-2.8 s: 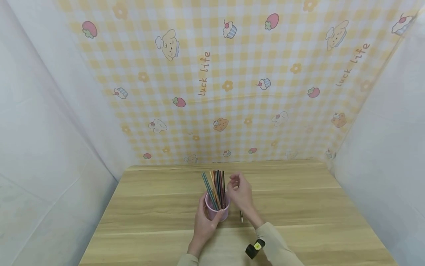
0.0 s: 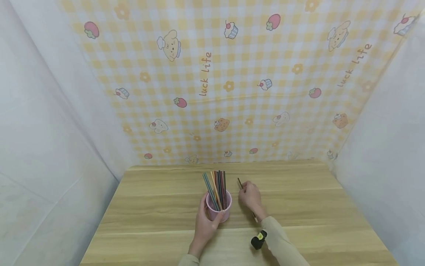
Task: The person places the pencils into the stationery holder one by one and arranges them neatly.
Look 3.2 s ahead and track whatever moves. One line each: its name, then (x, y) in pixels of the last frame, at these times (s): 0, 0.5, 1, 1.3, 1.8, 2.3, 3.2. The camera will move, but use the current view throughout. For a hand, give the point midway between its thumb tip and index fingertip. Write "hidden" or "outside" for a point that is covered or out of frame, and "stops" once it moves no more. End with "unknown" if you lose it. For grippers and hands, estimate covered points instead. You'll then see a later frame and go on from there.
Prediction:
dark green pencil: (248, 199) (246, 197) (244, 191) (242, 188) (240, 182) (236, 178) (226, 186)
right hand: (241, 190) (241, 186) (240, 180) (239, 177) (238, 173) (235, 169) (223, 179)

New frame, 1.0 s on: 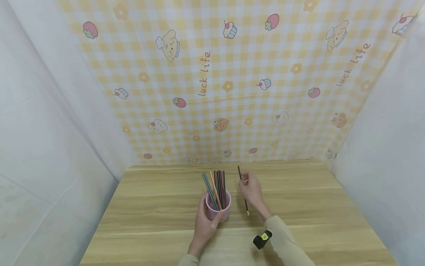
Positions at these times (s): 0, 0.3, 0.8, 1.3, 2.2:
dark green pencil: (243, 191) (241, 187) (239, 181) (235, 177) (225, 186)
right hand: (239, 179) (238, 177) (237, 172) (234, 169) (222, 179)

